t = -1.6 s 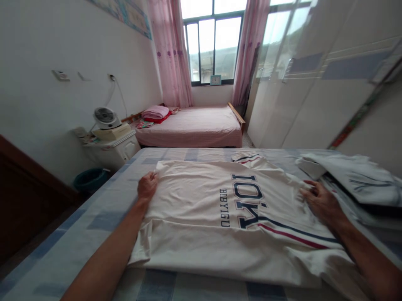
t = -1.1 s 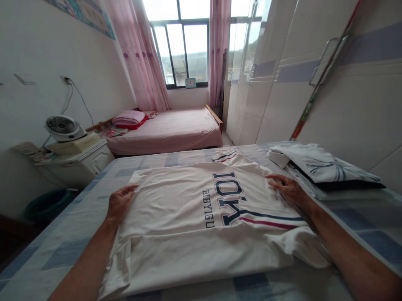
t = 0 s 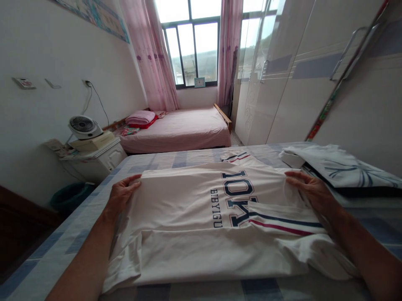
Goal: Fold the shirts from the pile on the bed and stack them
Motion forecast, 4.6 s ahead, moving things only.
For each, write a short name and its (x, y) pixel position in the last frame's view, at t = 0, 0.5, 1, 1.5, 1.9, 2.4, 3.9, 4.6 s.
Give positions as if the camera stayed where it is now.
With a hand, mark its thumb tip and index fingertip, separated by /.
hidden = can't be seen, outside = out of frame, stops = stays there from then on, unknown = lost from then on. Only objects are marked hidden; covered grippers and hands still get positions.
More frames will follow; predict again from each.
white jersey shirt with navy lettering and striped sleeves: (215, 216) (216, 221) (216, 226) (216, 221) (208, 140) (216, 172) (219, 186) (219, 191)
left hand: (143, 183)/(140, 175) (125, 181)/(121, 170) (113, 185)/(110, 176) (133, 179)/(132, 181) (132, 124)/(130, 124) (139, 189)/(142, 187) (149, 201)/(153, 192) (175, 157)/(178, 157)
right hand: (287, 180)/(285, 174) (303, 169)/(304, 164) (315, 178)/(310, 166) (291, 169)/(291, 171) (286, 111)/(289, 112) (297, 177)/(294, 175) (290, 202)/(284, 192) (241, 152)/(239, 146)

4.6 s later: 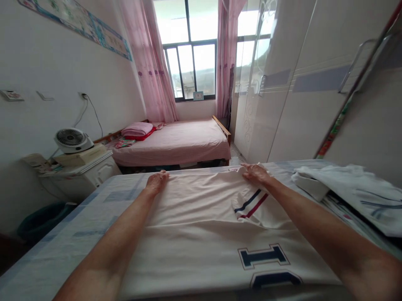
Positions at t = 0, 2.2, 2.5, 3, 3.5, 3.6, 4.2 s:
white jersey shirt with navy lettering and striped sleeves: (220, 226) (215, 221) (221, 218) (218, 216) (217, 215) (216, 215) (210, 224)
right hand: (246, 173)/(242, 165) (286, 216)/(285, 202) (287, 216)/(285, 202) (288, 216)/(286, 201) (288, 216)/(286, 201) (288, 216)/(286, 201) (303, 207)/(292, 203)

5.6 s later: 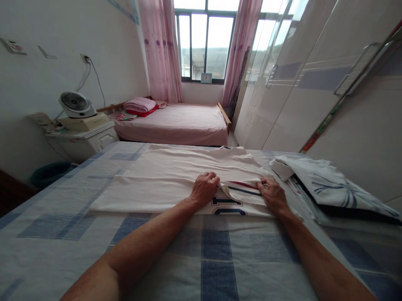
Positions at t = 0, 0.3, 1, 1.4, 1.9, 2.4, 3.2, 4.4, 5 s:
white jersey shirt with navy lettering and striped sleeves: (192, 180) (192, 180) (191, 180) (192, 180) (194, 181) (195, 178) (196, 183) (198, 189) (196, 183)
left hand: (215, 184)/(218, 184) (220, 193)/(225, 194) (224, 196)/(232, 191) (225, 198)/(235, 195) (232, 206)/(238, 195) (232, 206)/(237, 195) (202, 160)/(203, 157) (160, 149)/(162, 148) (140, 147)/(143, 146)
right hand: (259, 183)/(259, 184) (258, 182)/(258, 183) (260, 178)/(260, 173) (256, 178)/(255, 179) (260, 176)/(260, 173) (242, 188)/(242, 177) (224, 164)/(223, 159) (237, 151)/(234, 151) (246, 150)/(245, 148)

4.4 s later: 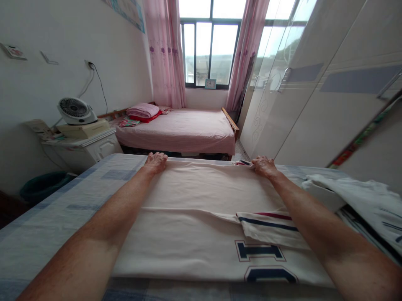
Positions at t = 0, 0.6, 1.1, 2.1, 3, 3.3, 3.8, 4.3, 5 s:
white jersey shirt with navy lettering and striped sleeves: (210, 217) (210, 215) (209, 235) (213, 234) (208, 229) (210, 231) (205, 237) (208, 239) (207, 228)
left hand: (163, 164)/(166, 163) (138, 165)/(142, 163) (103, 219)/(115, 213) (148, 210)/(152, 197) (143, 210)/(145, 196) (149, 210)/(151, 197) (273, 226)/(271, 216) (263, 232)/(266, 228) (238, 204)/(236, 193)
right hand: (257, 168)/(252, 167) (276, 171)/(272, 167) (318, 242)/(310, 234) (317, 222)/(305, 219) (303, 195)/(301, 189) (316, 217)/(312, 221) (327, 236)/(337, 253) (334, 236)/(331, 238) (308, 200)/(297, 195)

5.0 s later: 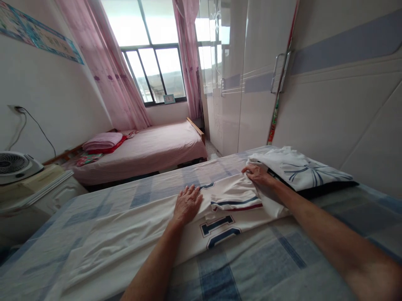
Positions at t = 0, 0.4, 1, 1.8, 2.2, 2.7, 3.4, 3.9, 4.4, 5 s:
white jersey shirt with navy lettering and striped sleeves: (182, 227) (180, 229) (190, 227) (170, 233) (169, 230) (170, 230) (170, 230) (183, 231) (184, 230) (184, 226)
left hand: (201, 197)/(199, 189) (201, 197)/(199, 189) (197, 195)/(196, 187) (74, 286)/(91, 262) (80, 279)/(90, 263) (78, 259)/(84, 259) (66, 270)/(75, 267) (110, 220)/(117, 214) (109, 215)/(111, 216) (109, 211)/(105, 219)
right hand: (248, 174)/(242, 173) (248, 171)/(247, 172) (241, 187)/(236, 181) (215, 213)/(210, 201) (210, 214)/(205, 203) (209, 211)/(208, 209) (206, 220)/(208, 214) (247, 181)/(252, 189) (248, 174)/(254, 183) (243, 170)/(246, 173)

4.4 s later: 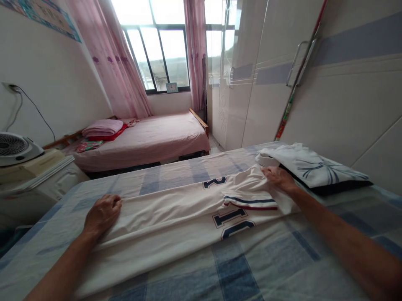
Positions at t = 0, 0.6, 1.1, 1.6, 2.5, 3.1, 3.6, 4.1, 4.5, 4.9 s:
white jersey shirt with navy lettering and striped sleeves: (195, 219) (194, 216) (195, 216) (193, 218) (198, 214) (199, 218) (192, 218) (195, 214) (198, 218) (216, 210)
left hand: (119, 201)/(120, 202) (119, 197)/(115, 205) (118, 196)/(112, 199) (123, 217)/(126, 207) (103, 232)/(98, 237) (104, 232)/(104, 232) (85, 236)/(81, 249) (111, 232)/(103, 233) (105, 228)/(109, 228) (172, 183)/(170, 171)
right hand: (260, 168)/(265, 178) (254, 164)/(256, 167) (255, 164)/(258, 163) (246, 179)/(244, 172) (265, 180)/(261, 177) (232, 214)/(224, 197) (232, 216)/(223, 202) (232, 215)/(222, 203) (235, 209)/(225, 195) (270, 172)/(264, 167)

